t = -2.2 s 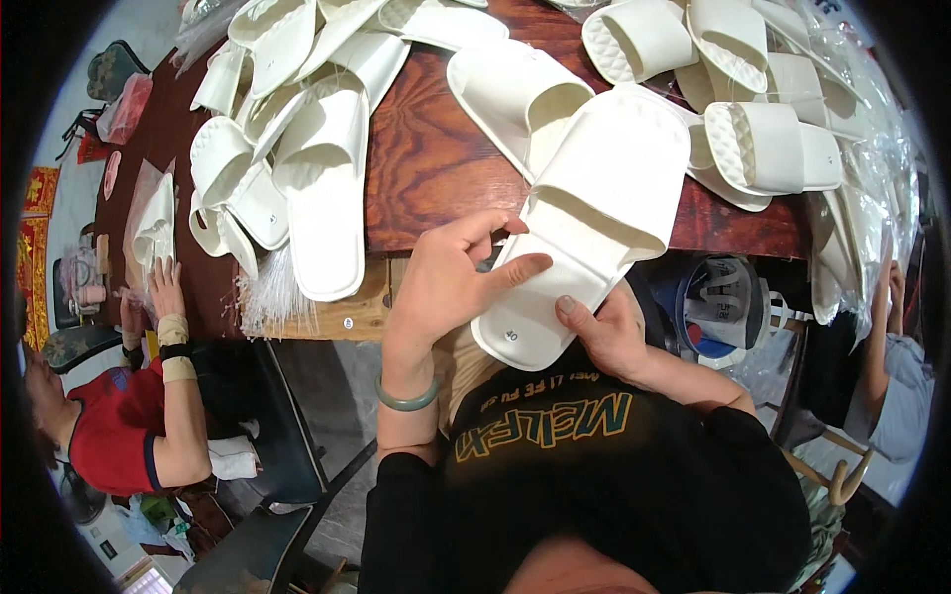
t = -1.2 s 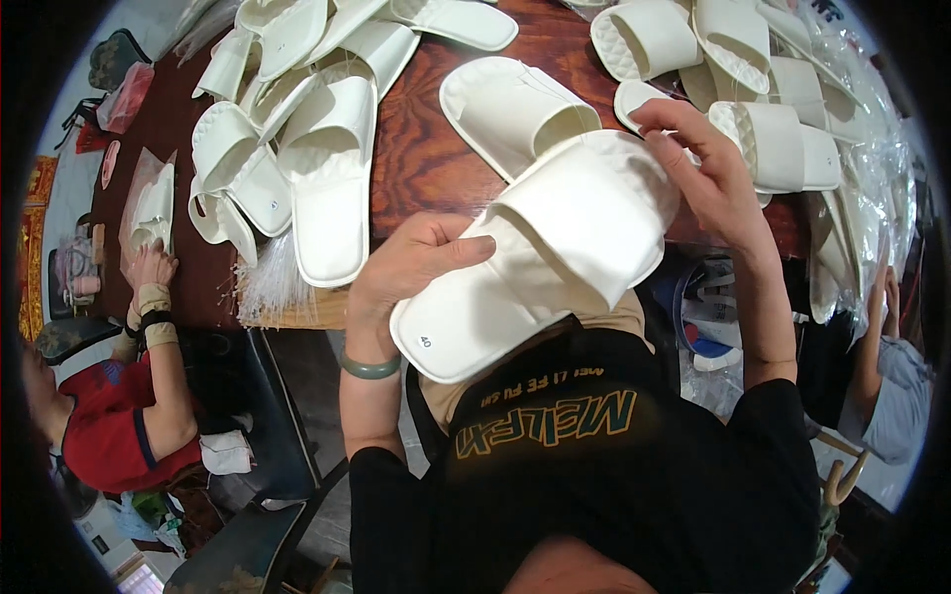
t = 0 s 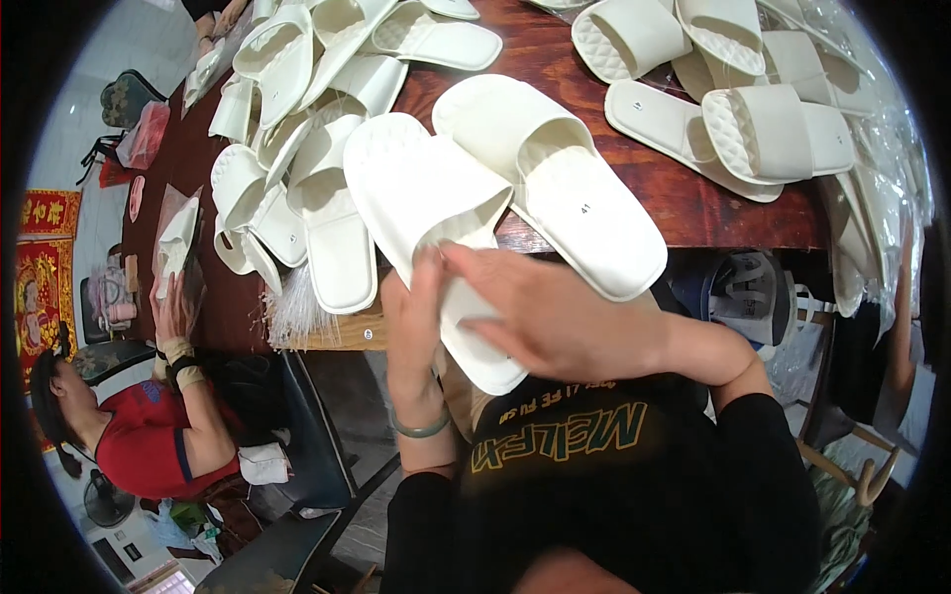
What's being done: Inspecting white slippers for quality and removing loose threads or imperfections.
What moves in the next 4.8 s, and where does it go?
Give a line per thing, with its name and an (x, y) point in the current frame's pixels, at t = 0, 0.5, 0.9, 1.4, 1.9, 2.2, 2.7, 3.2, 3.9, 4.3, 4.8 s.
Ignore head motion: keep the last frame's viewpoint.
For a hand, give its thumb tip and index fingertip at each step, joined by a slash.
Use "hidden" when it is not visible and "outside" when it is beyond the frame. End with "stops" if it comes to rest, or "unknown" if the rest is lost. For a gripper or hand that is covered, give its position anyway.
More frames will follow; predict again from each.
white slipper, size 40: (434, 238) (452, 189) (449, 179) (449, 179) (449, 179) (449, 179) (449, 179) (465, 201) (475, 206) stops
white slipper, size 41: (553, 181) (558, 151) stops
left hand: (442, 257)/(438, 229) (426, 191)/(403, 195) (344, 251)/(410, 191) (507, 284)/(527, 287) (448, 194)/(476, 187) (451, 155)/(472, 158) (448, 65)/(425, 86) (462, 81)/(436, 116) (449, 88)/(446, 100) (437, 80)/(446, 85) (483, 95)/(467, 94)
right hand: (490, 322)/(457, 244) (594, 107)/(574, 65) (516, 231)/(508, 211) (494, 198)/(496, 184) (505, 303)/(486, 278) (486, 268)/(468, 285) (465, 220)/(452, 231) (495, 248)/(482, 262) (518, 234)/(509, 249) (527, 234)/(517, 248) (521, 231)/(510, 244)

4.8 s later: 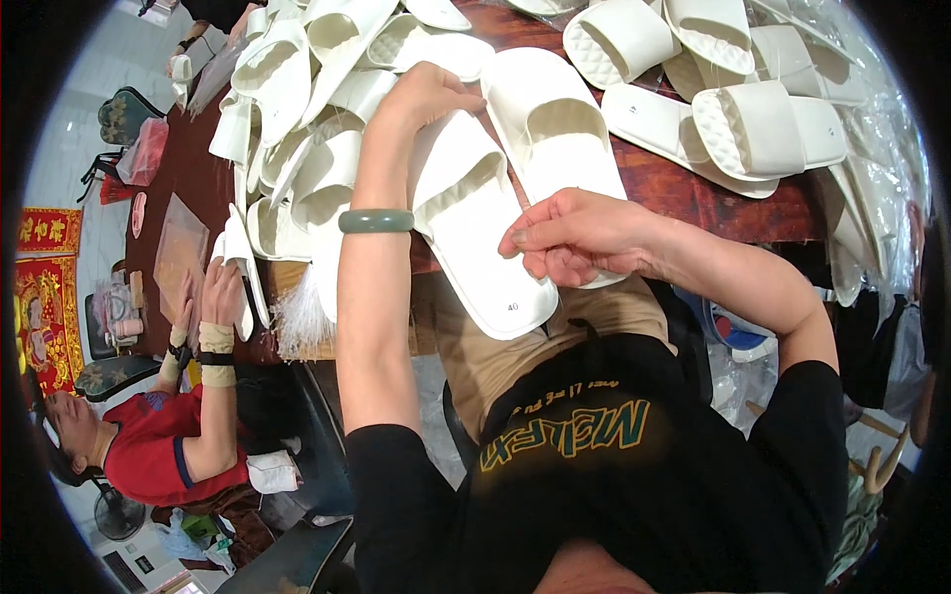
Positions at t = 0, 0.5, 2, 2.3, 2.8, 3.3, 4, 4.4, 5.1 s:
white slipper, size 41: (556, 156) (556, 156) (576, 173) (578, 171) (575, 182) stops
thin plastic loop fastener: hidden hidden hidden hidden (470, 47) (478, 56) (485, 60) stops
left hand: (479, 105)/(462, 105) (419, 63)/(428, 68) (482, 67)/(493, 74) (488, 72)/(501, 77) (466, 52)/(477, 51) (454, 47)/(466, 44) (467, 61)/(473, 52) (466, 61)/(472, 50) (470, 78)/(476, 67)
right hand: (520, 239)/(510, 251) (576, 256)/(563, 225) (568, 156)/(559, 139) (566, 153)/(563, 143) (486, 58)/(477, 49) (499, 43)/(488, 45) (500, 57)/(493, 66) (499, 60)/(492, 65) (745, 94)/(742, 38)

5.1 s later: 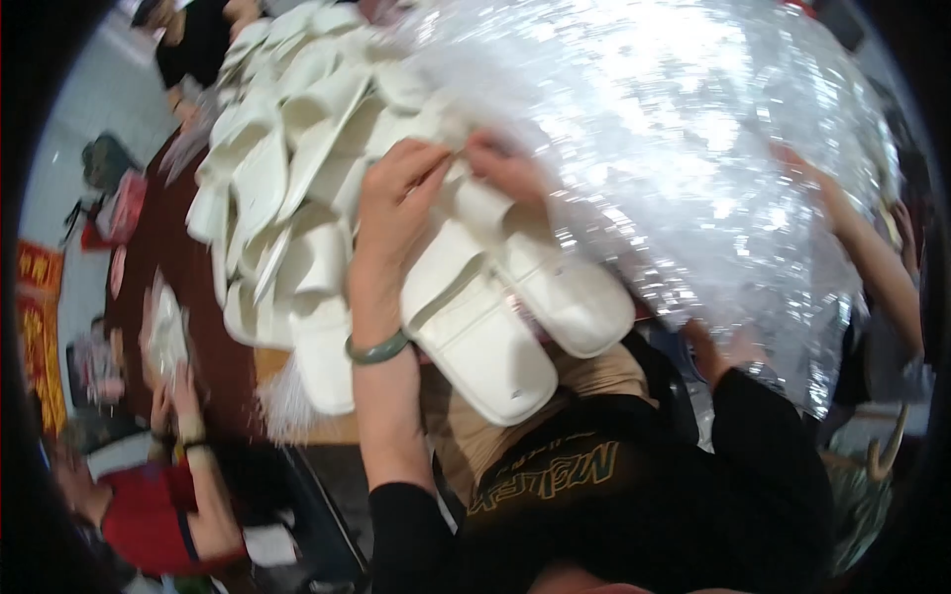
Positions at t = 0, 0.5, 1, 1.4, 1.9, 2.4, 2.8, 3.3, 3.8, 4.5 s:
bundle of clear plastic bags: (654, 163) (654, 163) (612, 172) (641, 200) (672, 220) (628, 184) (647, 242) (665, 152) (544, 122) (144, 210)
left hand: (440, 168)/(446, 156) (484, 193)/(480, 208) (456, 337)/(511, 309) (623, 327)/(622, 329) (645, 290)/(674, 290) (627, 236)/(664, 228) (608, 253)/(633, 241) (641, 254)/(656, 230) (419, 324)/(452, 267) (176, 320)/(173, 316)
right hand: (708, 164)/(705, 103) (888, 340)/(893, 210) (731, 93)/(714, 55) (743, 138)/(757, 119) (748, 162)/(755, 147) (724, 129)/(695, 119) (805, 255)/(790, 223) (782, 127)/(772, 117) outside (819, 107)/(817, 57)

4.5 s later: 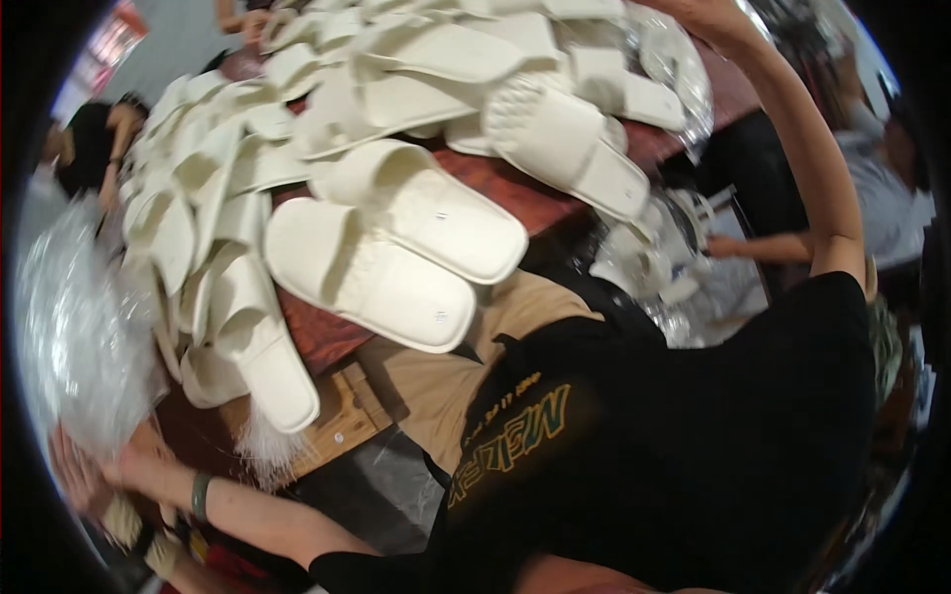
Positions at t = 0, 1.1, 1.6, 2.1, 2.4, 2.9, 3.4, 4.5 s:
white slipper, size 40: (369, 275) (369, 275) (352, 274) (350, 274) (348, 275) (356, 288) (204, 398) hidden
white slipper, size 41: (419, 208) (419, 208) (420, 216) (422, 215) (429, 213) (422, 219) (250, 309) hidden
bundle of clear plastic bags: (86, 327) (158, 453) stops
white slipper with quilted insole: (565, 146) (565, 146) (552, 148) (590, 115) outside outside (449, 8) (451, 15)
left hand: (147, 421)/(144, 419) (395, 191)/(321, 212) (382, 221)/(319, 217) (383, 221)/(319, 213) (392, 219)/(329, 208) (378, 216)/(351, 219) (195, 317)/(159, 307) (346, 119)/(285, 77)
right hand: outside (522, 229)/(508, 216) (601, 167)/(592, 111) (627, 80)/(612, 65) outside outside outside outside

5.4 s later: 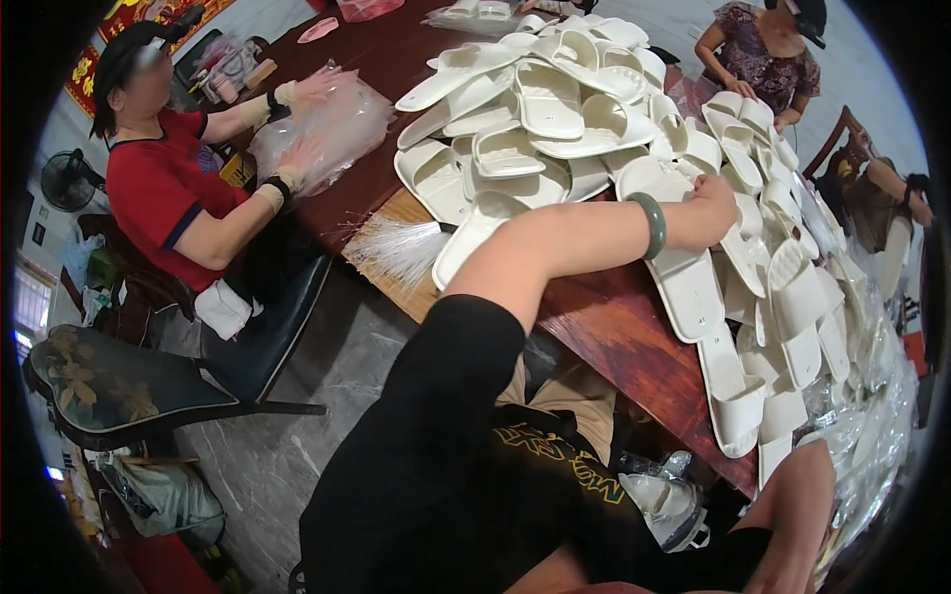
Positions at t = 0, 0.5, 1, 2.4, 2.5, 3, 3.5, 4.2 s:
white slipper, size 41: (676, 260) (578, 287) (582, 317) (569, 306) (575, 307) stops
white slipper, size 41: (739, 238) (652, 270) (654, 320) (646, 316) (646, 316) (641, 307) (642, 306) (648, 300)
left hand: (693, 232)/(701, 218) (641, 286)/(646, 281) (627, 303)/(632, 300) (614, 272)/(627, 276) (617, 274)/(629, 278) (585, 264)/(592, 262) (523, 285)/(513, 272) (526, 369)/(543, 342)

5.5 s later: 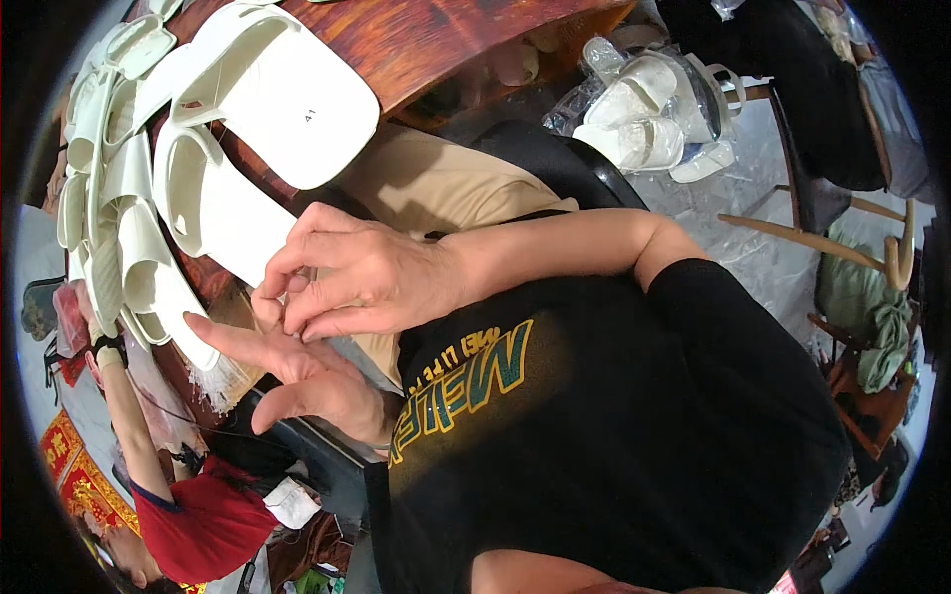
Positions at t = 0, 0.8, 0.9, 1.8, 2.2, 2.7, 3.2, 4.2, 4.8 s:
white slipper, size 41: (226, 208) (226, 208) (226, 208) (226, 208) (226, 208) (226, 208) (216, 201) (204, 208) (180, 216)
thin plastic loop fastener: hidden (299, 320) (298, 318) (227, 222) (229, 215) (230, 226) hidden hidden hidden
left hand: (251, 435)/(201, 310) (244, 278)/(275, 257) (240, 266)/(270, 247) (219, 201)/(239, 205) (217, 198)/(238, 202) (212, 197)/(235, 199) (149, 196)/(163, 200) (164, 155)/(161, 152) (148, 127)/(154, 117)
right hand: (317, 334)/(303, 329) (250, 202)/(226, 190) (276, 222)/(232, 226) (264, 261)/(241, 264) (268, 248)/(245, 250) (267, 258)/(241, 256) (248, 196)/(213, 199) (252, 205)/(230, 201) (262, 231)/(230, 229)

